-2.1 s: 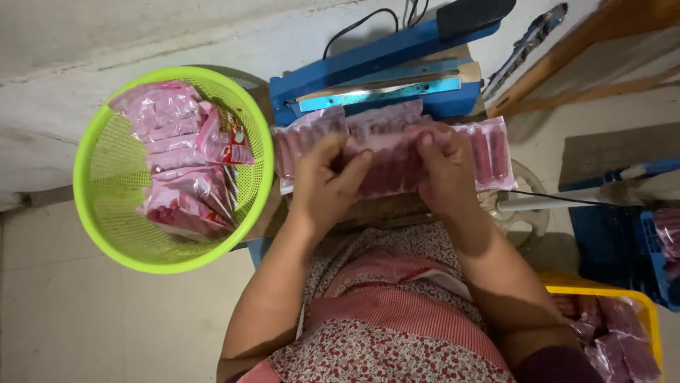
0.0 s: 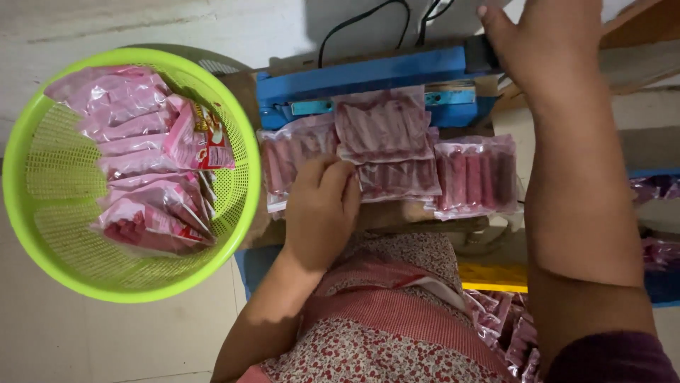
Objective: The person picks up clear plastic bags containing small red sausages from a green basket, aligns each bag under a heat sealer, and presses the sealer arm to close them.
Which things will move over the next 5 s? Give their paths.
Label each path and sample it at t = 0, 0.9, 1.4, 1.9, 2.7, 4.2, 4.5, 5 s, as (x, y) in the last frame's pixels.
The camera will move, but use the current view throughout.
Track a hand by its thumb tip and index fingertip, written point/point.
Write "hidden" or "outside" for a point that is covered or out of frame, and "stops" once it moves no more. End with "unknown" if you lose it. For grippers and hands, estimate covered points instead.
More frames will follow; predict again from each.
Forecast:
blue heat sealer arm: (395, 71) (384, 80) (392, 76) stops
clear bag of sausages: (382, 126) (382, 126) (382, 126) (378, 124) (481, 149) (476, 173) (476, 173) (470, 213)
stack of sausage bags: (475, 177) (475, 177) (475, 177) (475, 177) (475, 177) (475, 177) (477, 196) (467, 222)
left hand: (353, 174)/(350, 165) (326, 277)/(326, 266) (301, 276)/(298, 264) (300, 276)/(301, 269) (299, 275)/(296, 265) (335, 267)/(334, 243) (430, 262)/(421, 223) (453, 239)/(438, 214)
right hand: (487, 5)/outside (487, 35)/outside (499, 36)/(511, 21) (411, 130)/(448, 96) (499, 170)/(556, 113) (494, 177)/(515, 132) (477, 188)/(472, 122) (466, 246)/(463, 186)

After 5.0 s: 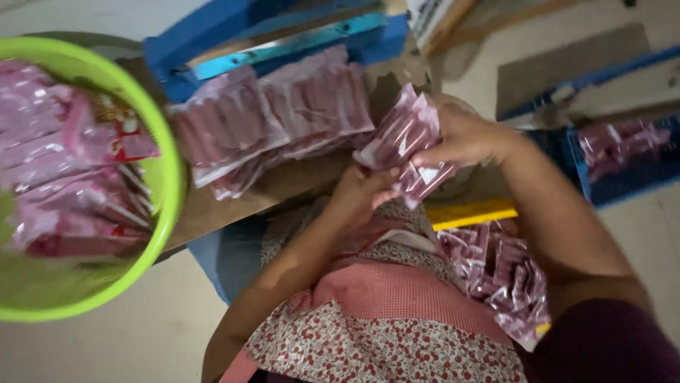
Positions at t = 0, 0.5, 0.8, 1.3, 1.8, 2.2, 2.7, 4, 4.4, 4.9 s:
clear bag of sausages: (416, 144) (485, 222) (591, 203) hidden hidden hidden hidden hidden hidden hidden
stack of sausage bags: (407, 147) (482, 215) (611, 190) hidden hidden hidden hidden hidden hidden hidden
stack of sausage bags: (226, 130) (226, 130) (226, 130) (226, 130) (226, 130) (226, 130) (213, 123) (248, 205) (312, 219) (474, 212)
left hand: (403, 171)/(389, 154) (448, 239)/(435, 193) (386, 216)/(387, 195) (336, 216)/(337, 202) (244, 224)/(228, 209) (220, 194)/(185, 183) (223, 141)/(186, 149) (250, 226)/(214, 208) (302, 276)/(270, 220) (371, 228)/(367, 185)
right hand: (413, 173)/(401, 115) (475, 209)/(464, 197) (634, 192)/(607, 154) (541, 153)/(528, 146) (377, 214)/(355, 188) (343, 184)/(331, 174) (256, 179)/(270, 152) (266, 219)/(264, 183) (346, 214)/(321, 211) (521, 223)/(511, 177)

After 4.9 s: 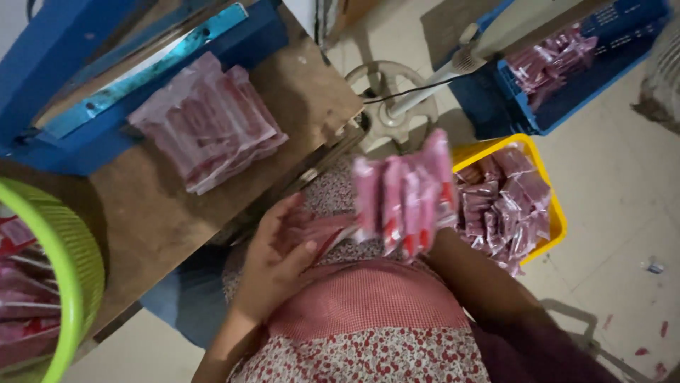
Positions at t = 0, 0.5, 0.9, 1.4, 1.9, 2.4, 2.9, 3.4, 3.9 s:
stack of sausage bags: (404, 200) (647, 29) hidden hidden hidden hidden hidden hidden hidden
clear bag of sausages: outside outside outside outside outside (12, 254) (151, 171) (171, 178) (232, 184)
left hand: (313, 243)/(298, 199) (281, 252)/(276, 227) (247, 264)/(233, 239) outside outside outside (4, 258)/outside (86, 199)/(76, 195) (151, 184)/(162, 183)
right hand: (453, 196)/(429, 154) (670, 76)/(665, 49) (436, 98)/(417, 99) (376, 138)/(347, 139) (317, 209)/(291, 199) (69, 312)/outside (159, 198)/(136, 178) (186, 120)/(176, 125) (255, 140)/(248, 141)

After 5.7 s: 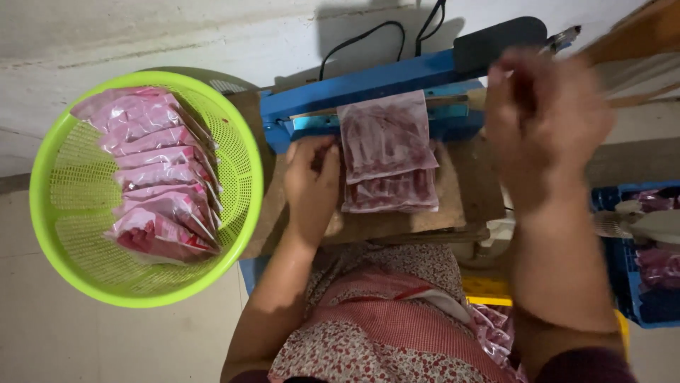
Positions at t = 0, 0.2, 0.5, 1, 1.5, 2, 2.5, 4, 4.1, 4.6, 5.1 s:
blue heat sealer arm: (404, 74) (397, 77) (383, 94) (380, 98) (378, 95) (396, 78) stops
clear bag of sausages: (386, 136) (386, 136) (386, 136) (386, 136) (386, 136) (386, 136) (381, 135) (263, 256) stops
clear bag of sausages: (157, 236) (157, 236) (157, 236) (157, 236) (157, 236) (157, 236) (157, 236) (142, 235) (167, 229) (320, 180) (339, 196)
left hand: (331, 150)/(331, 143) (324, 186)/(323, 176) (317, 205)/(317, 200) (341, 209)/(340, 196) (317, 266)/(319, 255) (321, 268)/(324, 259) (281, 281)/(282, 276) (105, 234)/(93, 245) (136, 229)/(115, 239) (261, 232)/(206, 160) (310, 207)/(299, 186)
right hand: (490, 68)/(501, 61) (475, 11)/outside (462, 44)/(457, 24) (469, 64)/(442, 34) (481, 45)/(479, 28) (446, 113)/(482, 94) (404, 126)/(434, 97) (284, 229)/(277, 154) (258, 266)/(239, 178) (327, 210)/(326, 172) (333, 222)/(329, 191)

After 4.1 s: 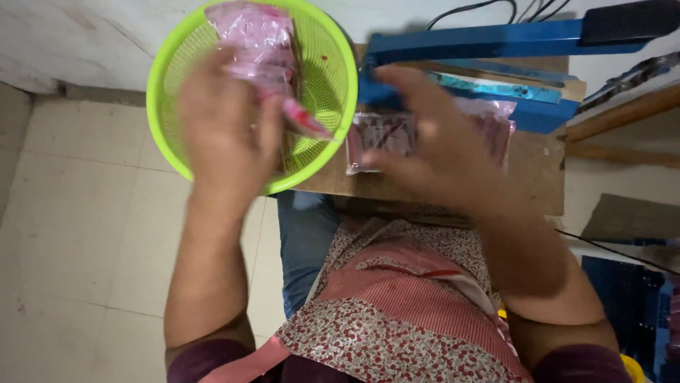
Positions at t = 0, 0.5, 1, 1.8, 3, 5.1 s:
blue heat sealer arm: (523, 38) (523, 38) (523, 38) (523, 38) (523, 38) (493, 57)
clear bag of sausages: (292, 113) (419, 120) (440, 133) (444, 143) (457, 164) (478, 103)
left hand: (276, 98)/(260, 101) (394, 120)/(369, 43) (408, 137)/(406, 113) (400, 109)/(415, 107) (430, 167)/(417, 156) (395, 166)/(391, 157)
right hand: (364, 163)/(380, 74) (422, 144)/(425, 115) (432, 150)/(434, 122) (456, 162)/(490, 115) (490, 163)/(500, 152) (592, 20)/(615, 11)

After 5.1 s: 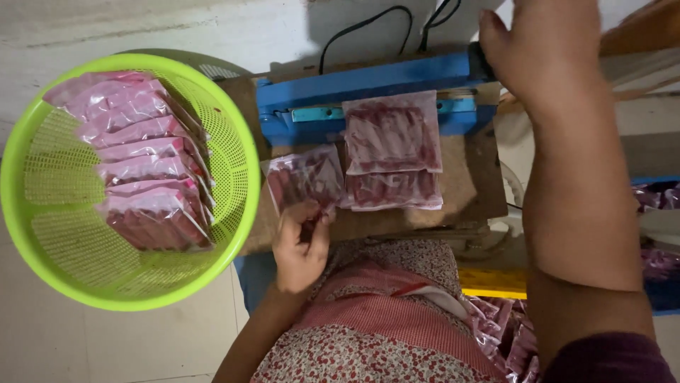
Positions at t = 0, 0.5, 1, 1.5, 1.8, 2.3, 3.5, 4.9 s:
blue heat sealer arm: (395, 77) (383, 94) (386, 83) (395, 77) (406, 71) stops
clear bag of sausages: (392, 133) (392, 133) (392, 133) (392, 133) (392, 133) (388, 130) (288, 190) (288, 190)
clear bag of sausages: (154, 219) (154, 219) (154, 219) (154, 219) (156, 211) (161, 210) (201, 196) (386, 142)
left hand: (322, 218)/(315, 211) (336, 226)/(333, 219) (351, 247)/(348, 239) (236, 259)/(236, 253) (149, 229)/(91, 200) (144, 229)/(98, 195) (180, 221)/(148, 203) (350, 133)/(325, 113)
right hand: (488, 16)/(508, 4) (479, 55)/(458, 26) (492, 42)/(475, 20) (503, 41)/(506, 33) (513, 47)/(542, 24) (420, 119)/(448, 95) (290, 200)/(293, 141) (427, 100)/(425, 100)

